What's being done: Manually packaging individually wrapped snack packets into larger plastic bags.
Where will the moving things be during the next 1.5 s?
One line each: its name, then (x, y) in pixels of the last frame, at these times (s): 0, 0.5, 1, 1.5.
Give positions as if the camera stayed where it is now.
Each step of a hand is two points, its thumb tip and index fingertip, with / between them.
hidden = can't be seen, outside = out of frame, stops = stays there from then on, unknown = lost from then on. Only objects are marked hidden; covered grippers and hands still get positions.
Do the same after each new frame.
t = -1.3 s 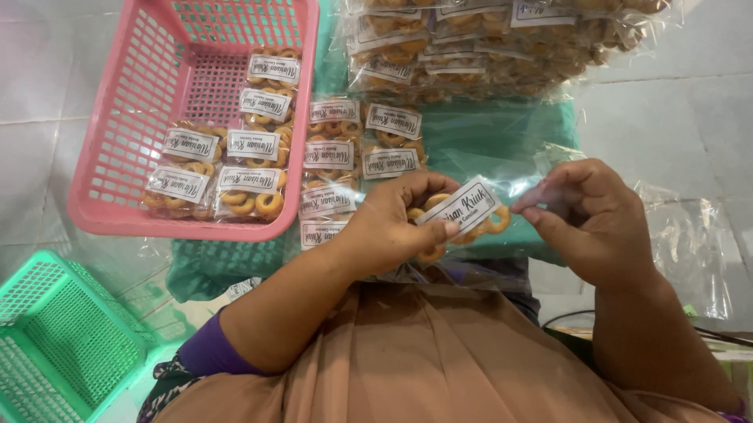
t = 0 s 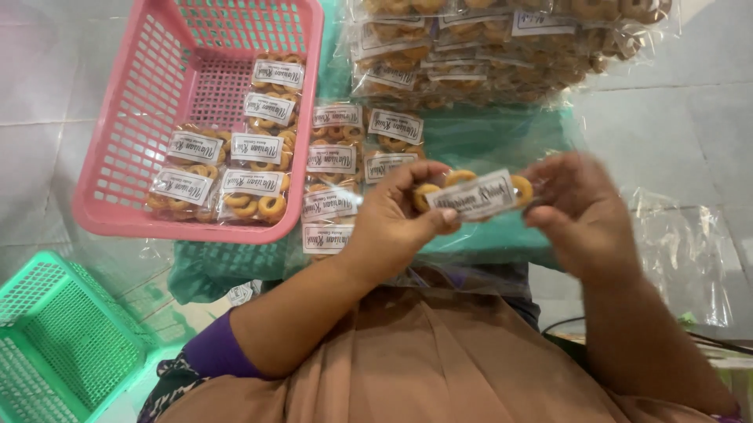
labeled packet of ring snacks: (473, 196) (475, 235) (477, 236) (481, 222)
left hand: (447, 219)/(445, 173) (468, 217)/(471, 210) (462, 204)/(454, 170) (470, 219)/(470, 198)
right hand: (539, 217)/(552, 169) (511, 225)/(517, 200) (518, 211)/(526, 199) (514, 204)/(510, 205)

